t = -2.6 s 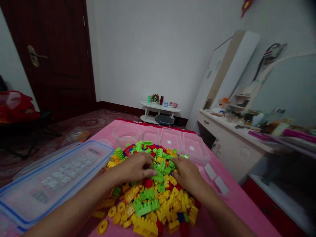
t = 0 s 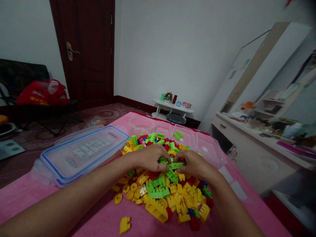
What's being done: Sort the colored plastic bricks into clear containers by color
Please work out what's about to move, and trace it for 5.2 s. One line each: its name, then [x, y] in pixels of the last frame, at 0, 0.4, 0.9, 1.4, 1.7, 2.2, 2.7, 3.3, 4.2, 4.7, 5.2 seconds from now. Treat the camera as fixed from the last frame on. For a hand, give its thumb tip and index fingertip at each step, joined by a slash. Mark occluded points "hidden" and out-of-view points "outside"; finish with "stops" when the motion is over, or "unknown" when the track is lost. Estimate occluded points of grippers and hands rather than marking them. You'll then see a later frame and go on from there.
handful of green bricks: [174, 165] [172, 164] [186, 141] [182, 145] [179, 143] [173, 146] [189, 134] [183, 138] hidden hidden hidden
handful of red bricks: hidden hidden hidden hidden hidden hidden [161, 150] [160, 152] [166, 138] [168, 142] [158, 133]
left hand: [166, 168]/[172, 164] [169, 149]/[178, 147] [170, 140]/[167, 143] [169, 143]/[171, 142] [173, 146]/[173, 146] [171, 149]/[180, 134] [144, 142]/[154, 141] [146, 151]/[153, 149] [172, 129]/[175, 138] [171, 130]/[175, 139] unknown
right hand: [181, 170]/[176, 163] [171, 170]/[173, 163] [184, 145]/[184, 146] [178, 149]/[178, 148] [176, 150]/[175, 147] [171, 146]/[171, 140] [183, 134]/[186, 129] [168, 155]/[162, 151] [170, 142]/[164, 140] [169, 145]/[163, 138] [177, 138]/[173, 133]

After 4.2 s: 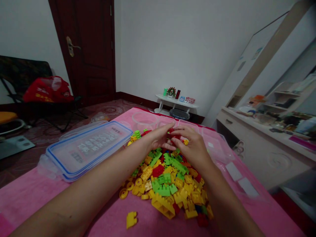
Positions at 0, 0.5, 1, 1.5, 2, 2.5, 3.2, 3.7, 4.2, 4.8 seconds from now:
handful of red bricks: [172, 133] [175, 136] [163, 127] [154, 120] [145, 116] [144, 115] [156, 125] [165, 123] [168, 127] [168, 127]
right hand: [176, 137]/[170, 134] [175, 140]/[168, 133] [184, 133]/[180, 127] [183, 134]/[180, 131] [181, 135]/[178, 133] [181, 136]/[176, 135] [188, 134]/[184, 133] [193, 132]/[188, 131] [188, 146]/[184, 140] [188, 150]/[185, 142]

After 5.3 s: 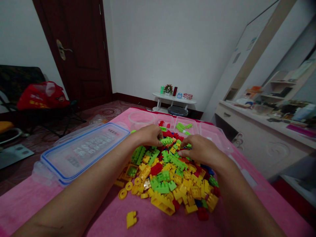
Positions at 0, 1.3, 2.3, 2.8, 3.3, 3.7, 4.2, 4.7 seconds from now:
small bunch of green bricks: [185, 147] [184, 127] [184, 126] hidden hidden hidden hidden hidden
cluster of green bricks: hidden [166, 155] [167, 144] [181, 140] [181, 142] [176, 140] [187, 124] [185, 129]
left hand: [161, 145]/[160, 144] [163, 122]/[164, 122] [160, 128]/[162, 127] [180, 145]/[182, 140] [173, 134]/[172, 131] [178, 138]/[178, 124] [172, 135]/[175, 131] [170, 145]/[178, 143]
right hand: [179, 154]/[180, 149] [181, 121]/[182, 118] [165, 143]/[169, 142] [180, 136]/[187, 143] [181, 131]/[189, 139] [175, 137]/[171, 133] [190, 118]/[192, 120] [189, 147]/[185, 144]

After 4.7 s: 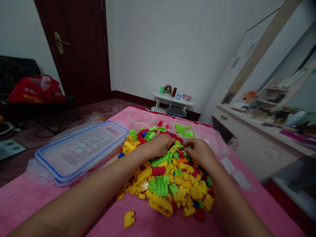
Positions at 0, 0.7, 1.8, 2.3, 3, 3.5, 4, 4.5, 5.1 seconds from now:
bunch of orange bricks: hidden [184, 160] [179, 153] [179, 151] [181, 139] [205, 137] [223, 169] [224, 165] [224, 165]
left hand: [170, 146]/[177, 144] [171, 147]/[175, 143] [170, 148]/[173, 146] [169, 148]/[170, 148] [180, 130]/[177, 130] [184, 135]/[184, 133] [174, 147]/[177, 141] [169, 147]/[176, 143] [169, 148]/[172, 148]
right hand: [187, 149]/[183, 145] [192, 156]/[183, 149] [185, 157]/[184, 152] [189, 158]/[182, 154] [187, 139]/[186, 137] [196, 135]/[196, 136] [224, 150]/[228, 148] [216, 146]/[213, 140] [195, 156]/[187, 153]

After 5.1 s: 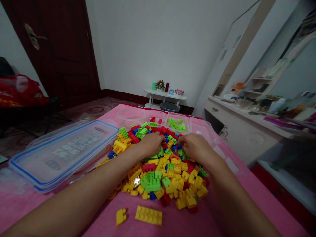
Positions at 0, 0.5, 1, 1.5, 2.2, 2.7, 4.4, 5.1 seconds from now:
small bunch of orange bricks: hidden hidden [169, 142] [168, 141] [173, 137] [210, 149] hidden hidden
long yellow brick: hidden hidden hidden hidden hidden [190, 144] [190, 144] [185, 130]
left hand: [161, 143]/[165, 142] [160, 143]/[165, 143] [158, 137]/[162, 138] [159, 140]/[164, 139] [174, 132]/[171, 131] [167, 147]/[170, 145] unknown
right hand: [186, 147]/[179, 146] [178, 155]/[174, 155] [175, 144]/[170, 136] [174, 143]/[169, 136] [170, 139]/[165, 126] [214, 140]/[211, 133] [186, 126]/[183, 123] [185, 133]/[182, 127]

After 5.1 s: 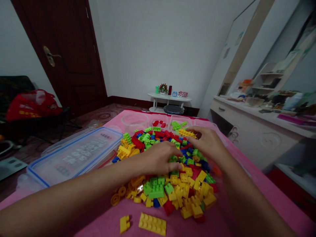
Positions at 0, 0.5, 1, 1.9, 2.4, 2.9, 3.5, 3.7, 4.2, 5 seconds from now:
long yellow brick: [187, 134] [207, 125] [219, 163] stops
yellow brick: hidden hidden hidden [175, 137] [172, 141] [195, 130] [207, 134] [211, 135] stops
yellow brick: hidden hidden hidden hidden [163, 134] [197, 124] [203, 130] [205, 132] stops
pair of small yellow bricks: hidden hidden hidden hidden hidden hidden hidden hidden [170, 160] [169, 146]
left hand: [181, 168]/[183, 158] [176, 167]/[177, 165] [152, 145]/[157, 143] [133, 155]/[143, 152] [164, 138]/[165, 126] [172, 138]/[175, 135] [173, 160]/[176, 152] [168, 155]/[172, 152] [159, 170]/[167, 160] [160, 145]/[163, 142]
right hand: [188, 137]/[184, 130] [208, 128]/[206, 124] unknown

